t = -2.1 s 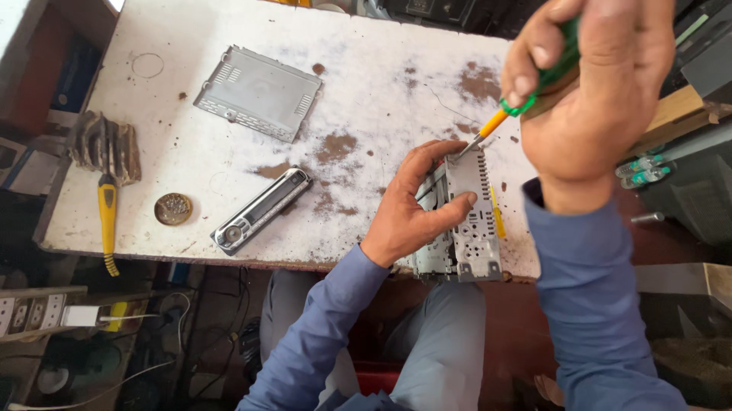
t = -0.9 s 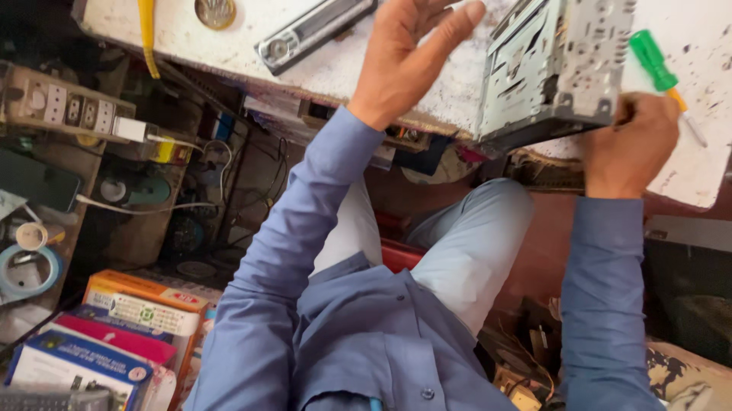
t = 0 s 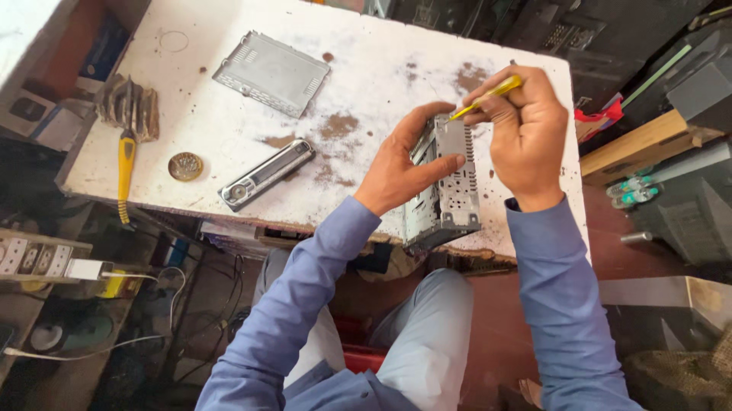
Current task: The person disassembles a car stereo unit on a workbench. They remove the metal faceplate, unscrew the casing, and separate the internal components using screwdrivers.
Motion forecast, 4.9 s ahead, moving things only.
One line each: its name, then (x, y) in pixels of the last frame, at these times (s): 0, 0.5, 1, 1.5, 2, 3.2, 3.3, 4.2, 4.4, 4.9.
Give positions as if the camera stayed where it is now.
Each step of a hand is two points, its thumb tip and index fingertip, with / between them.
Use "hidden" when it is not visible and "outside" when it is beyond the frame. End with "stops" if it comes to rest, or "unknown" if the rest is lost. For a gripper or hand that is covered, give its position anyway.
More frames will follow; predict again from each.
small yellow screwdriver: (486, 98) (476, 98) (469, 97) (463, 104) hidden (512, 201) stops
orange-handled screwdriver: hidden hidden hidden hidden hidden hidden hidden (372, 278) (384, 294) (424, 305)
wooden tool drawer: (280, 237) (280, 237) (280, 237) (280, 237) (280, 237) (320, 247) (320, 251) (318, 250) (313, 239) (328, 235)
left hand: (460, 163)/(450, 107) (457, 162)/(448, 121) (457, 163)/(449, 121) (456, 164)/(450, 123) (372, 187)/(369, 183) (315, 269)/(309, 273) (317, 284)/(311, 287) (317, 285)/(320, 281) (310, 258)/(313, 254) (341, 232)/(347, 231)
right hand: (486, 89)/(490, 84) (476, 89)/(480, 82) (467, 87)/(485, 78) (473, 80)/(478, 84) (570, 190)/(553, 208) (398, 298)/(396, 293) (379, 292)/(378, 287) (374, 289)/(381, 284) (388, 307)/(385, 301) (430, 321)/(426, 309)

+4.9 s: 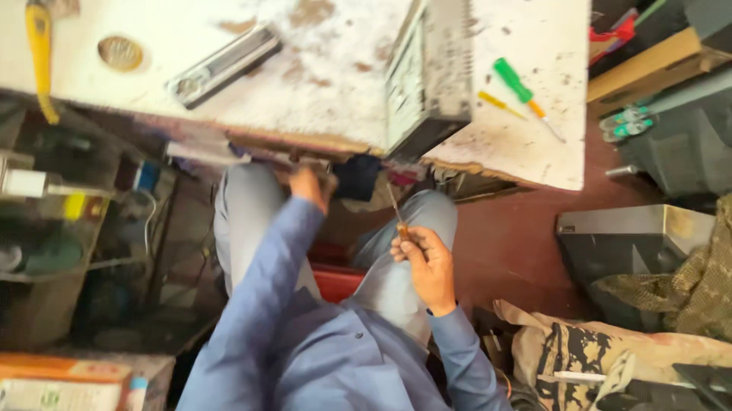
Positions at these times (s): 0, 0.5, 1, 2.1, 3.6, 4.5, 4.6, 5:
metal car stereo chassis: (429, 71) (429, 71) (429, 71) (427, 89) (425, 76) stops
orange-handled screwdriver: (403, 228) (451, 237) (606, 164) outside outside outside outside outside
left hand: (319, 158)/(326, 158) (427, 200)/(432, 194) (457, 177)/(459, 166) (443, 53)/outside outside outside outside (436, 2)/outside
right hand: (408, 244)/(404, 233) (457, 255)/(467, 241) (574, 165)/(719, 141) outside outside outside outside outside

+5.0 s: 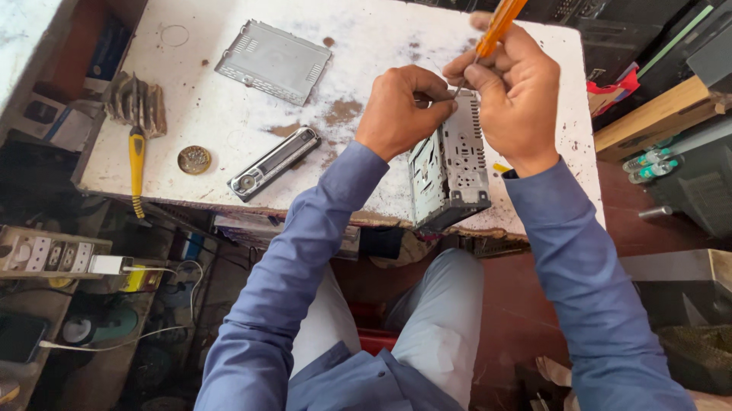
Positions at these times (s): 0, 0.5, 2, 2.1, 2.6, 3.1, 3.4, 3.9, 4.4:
orange-handled screwdriver: (487, 43) (480, 52) (502, 62) (520, 57) (533, 66) (580, 61) (579, 66) stops
left hand: (450, 105)/(445, 99) (448, 105)/(447, 97) (451, 92)/(455, 75) (450, 91)/(471, 66) (462, 85)/(460, 73) (449, 116)/(465, 90) (445, 104)/(440, 100) (448, 114)/(458, 89) (460, 102)/(443, 103)
right hand: (473, 74)/(480, 29) (466, 83)/(468, 54) (520, 58)/(510, 61) (545, 56)/(526, 61) (553, 68)/(532, 71) (525, 79)/(531, 69) (525, 83)/(531, 73) (526, 85)/(533, 77) (530, 86)/(536, 79)

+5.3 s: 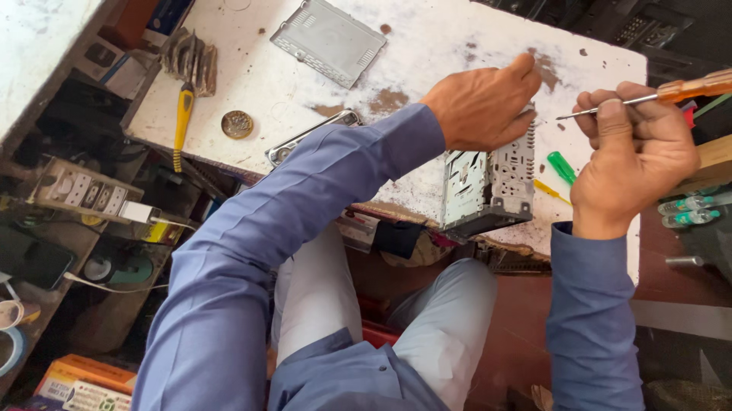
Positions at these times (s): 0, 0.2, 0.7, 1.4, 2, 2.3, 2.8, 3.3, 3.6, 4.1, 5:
metal car stereo chassis: (489, 177) (489, 177) (489, 177) (489, 177) (489, 177) (489, 177) (489, 177) (500, 162) (484, 169) (464, 143) (520, 145)
orange-handled screwdriver: (666, 92) (668, 95) (668, 98) (630, 114) (620, 87) (601, 92) (582, 140) (577, 157) (532, 240) (565, 178) (653, 60)
left hand: (526, 114)/(518, 89) (509, 111)/(526, 89) (510, 81)/(504, 75) (303, 105)/(297, 99) (515, 137)/(520, 128) (510, 143)/(515, 136) (430, 222)/(454, 254) (450, 204)/(474, 211) (451, 194)/(449, 181) (460, 181)/(427, 141) (536, 169)/(509, 90)
right hand: (612, 99)/(620, 91) (611, 102)/(619, 95) (613, 107)/(623, 99) (592, 121)/(602, 112) (558, 123)/(712, 64) (553, 123)/outside (536, 161)/(609, 102) (541, 167)/(570, 129) (544, 197)/(542, 167) (557, 169)/(571, 143) (634, 54)/(721, 29)

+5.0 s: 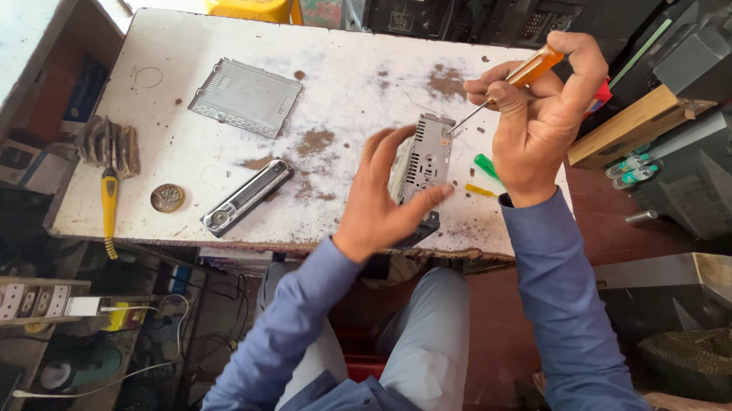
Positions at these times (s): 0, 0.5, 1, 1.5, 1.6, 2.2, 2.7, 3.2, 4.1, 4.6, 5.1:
metal car stereo chassis: (423, 174) (418, 180) (416, 180) (414, 189) stops
orange-handled screwdriver: (509, 82) (499, 73) (484, 76) (485, 83) (486, 75) (475, 75) (488, 78) stops
left hand: (448, 189)/(407, 124) (448, 178)/(447, 125) (449, 181)/(446, 126) (446, 181)/(443, 129) (446, 182)/(443, 128) (453, 114)/(471, 101) (459, 110)/(458, 105) (464, 120)/(460, 106) (451, 131)/(449, 122) (448, 130)/(445, 126) (445, 131)/(447, 122)
right hand: (493, 80)/(549, 51) (481, 71)/(534, 40) (498, 40)/(515, 45) (511, 48)/(523, 49) (503, 51)/(518, 38) (491, 31)/(490, 21) (448, 92)/(467, 64) (463, 93)/(489, 40) (461, 96)/(470, 63) (466, 105)/(471, 79) (469, 110)/(482, 72)

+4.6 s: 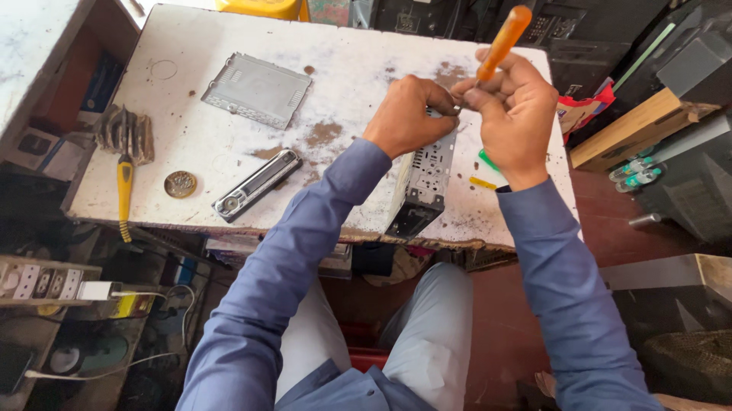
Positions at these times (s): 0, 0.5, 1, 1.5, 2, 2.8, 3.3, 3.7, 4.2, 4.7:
orange-handled screwdriver: (489, 66) (492, 65) (495, 63) (582, 64) (524, 143) (560, 161) (557, 251) (478, 275) (455, 269) (455, 266)
left hand: (454, 118)/(450, 113) (450, 119)/(452, 109) (450, 117)/(451, 109) (435, 87)/(432, 76) (245, 148)/(244, 147) (406, 228)/(464, 161) (440, 234)/(481, 147) (422, 219)/(424, 218) (446, 230)/(450, 221) (449, 230)/(453, 220)
right hand: (472, 91)/(477, 65) (474, 96)/(488, 58) (472, 91)/(469, 79) (551, 75)/(557, 59) (532, 130)/(534, 113) (516, 182)/(625, 138) (527, 236)/(575, 240) (476, 280)/(497, 283) (448, 275)/(453, 257) (448, 273)/(450, 257)

